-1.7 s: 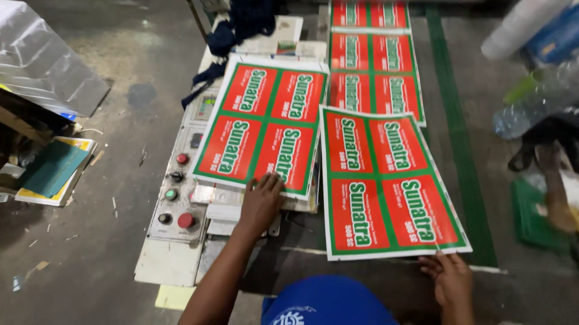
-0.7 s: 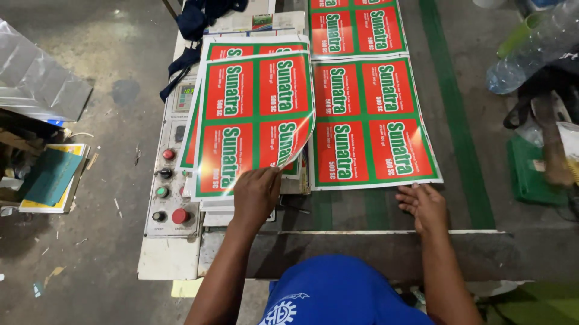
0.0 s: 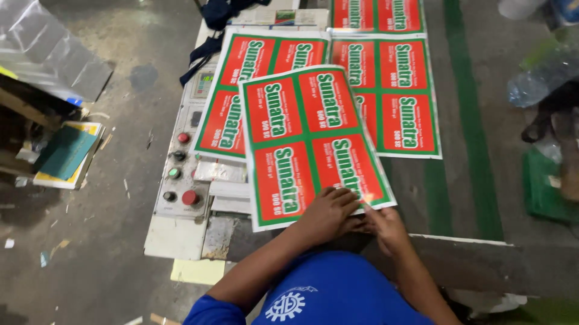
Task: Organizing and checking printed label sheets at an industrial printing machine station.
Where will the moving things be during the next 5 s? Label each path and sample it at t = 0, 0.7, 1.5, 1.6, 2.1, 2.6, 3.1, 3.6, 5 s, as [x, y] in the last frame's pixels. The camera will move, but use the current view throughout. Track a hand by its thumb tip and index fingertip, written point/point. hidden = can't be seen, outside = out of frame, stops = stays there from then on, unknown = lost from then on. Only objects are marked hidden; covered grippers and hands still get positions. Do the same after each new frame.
red and green Sunatra label sheet: [309, 142] [380, 157] [392, 161] [391, 160] [389, 133] outside stops
red and green Sunatra label sheet: [256, 68] [256, 68] [256, 68] [256, 68] [256, 68] [279, 93] [314, 129] [356, 147] [404, 67]
red and green Sunatra label sheet: hidden hidden hidden hidden hidden hidden [301, 77] [301, 77] [285, 96]
left hand: [355, 221]/[355, 202] [173, 181]/[162, 183] [175, 189]/[158, 190] [181, 183]/[159, 184] [292, 175]/[280, 152] [274, 156]/[275, 154] [351, 204]/[353, 190] [323, 184]/[323, 172] [283, 161]/[281, 155]
right hand: [369, 206]/[364, 203] [445, 228]/[446, 221] [446, 240]/[445, 235] [441, 238]/[440, 233] [431, 199]/[428, 199] [417, 213]/[413, 204] [358, 207]/[352, 197] [403, 218]/[399, 213] [429, 212]/[424, 208]

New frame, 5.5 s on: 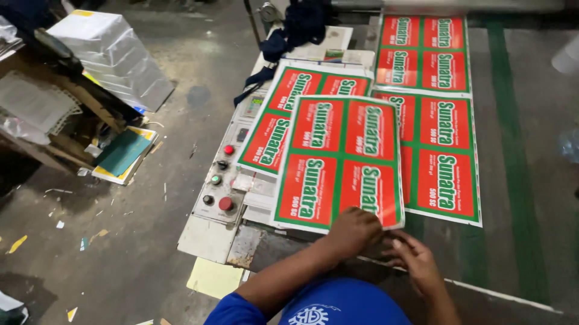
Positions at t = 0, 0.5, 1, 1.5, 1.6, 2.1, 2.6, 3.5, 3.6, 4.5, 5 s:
red and green Sunatra label sheet: [342, 157] [356, 166] [424, 186] [441, 196] [442, 196] [437, 177] [448, 103] stops
red and green Sunatra label sheet: [289, 104] [289, 104] [289, 104] [289, 104] [289, 104] [323, 120] [330, 129] [399, 174] [407, 179] [433, 196] [427, 173]
red and green Sunatra label sheet: hidden hidden hidden hidden hidden hidden hidden [313, 117] [313, 117] [315, 123] [318, 133]
left hand: [379, 236]/[375, 230] [364, 233]/[365, 221] [315, 198]/[313, 173] [307, 192]/[309, 178] [307, 190]/[308, 179] [304, 174]/[305, 170] [319, 191]/[320, 184] [350, 210]/[351, 197] [336, 196]/[336, 186] [318, 178]/[319, 171] [331, 184]/[329, 178]
right hand: [400, 243]/[394, 234] [418, 244]/[415, 241] [476, 281]/[474, 275] [485, 301]/[482, 296] [485, 302]/[482, 297] [468, 268]/[466, 265] [456, 263]/[452, 255] [429, 258]/[426, 252] [441, 264]/[439, 259] [466, 292]/[464, 287] [451, 253]/[449, 249]

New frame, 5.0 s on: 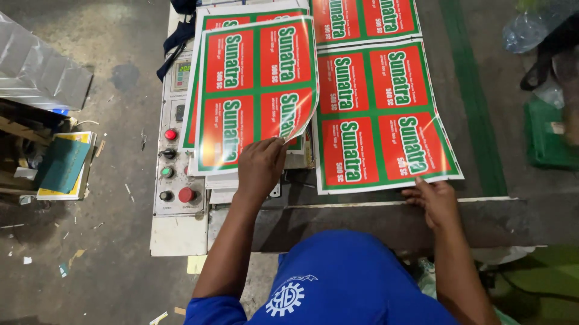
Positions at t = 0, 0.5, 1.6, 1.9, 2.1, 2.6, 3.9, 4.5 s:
red and green Sunatra label sheet: [377, 114] [366, 28] [366, 28] [366, 28] [366, 28] [366, 28] hidden hidden
red and green Sunatra label sheet: [256, 93] [267, 106] [366, 134] [384, 138] [386, 141] [380, 131] [366, 51] [366, 51]
red and green Sunatra label sheet: hidden [248, 80] [248, 80] [248, 80] [250, 83] [252, 86] [308, 129] [379, 136]
left hand: [284, 147]/[282, 141] [311, 171]/[309, 164] [288, 158]/[277, 139] [280, 164]/[274, 148] [274, 153]/[272, 148] [282, 148]/[278, 144] [338, 185]/[334, 171] [274, 160]/[271, 144]
right hand: [418, 179]/[416, 176] [398, 187]/[393, 179] [429, 200]/[427, 193] [446, 209]/[443, 204] [448, 212]/[444, 208] [437, 198]/[435, 193] [384, 190]/[379, 187] [443, 206]/[441, 201]

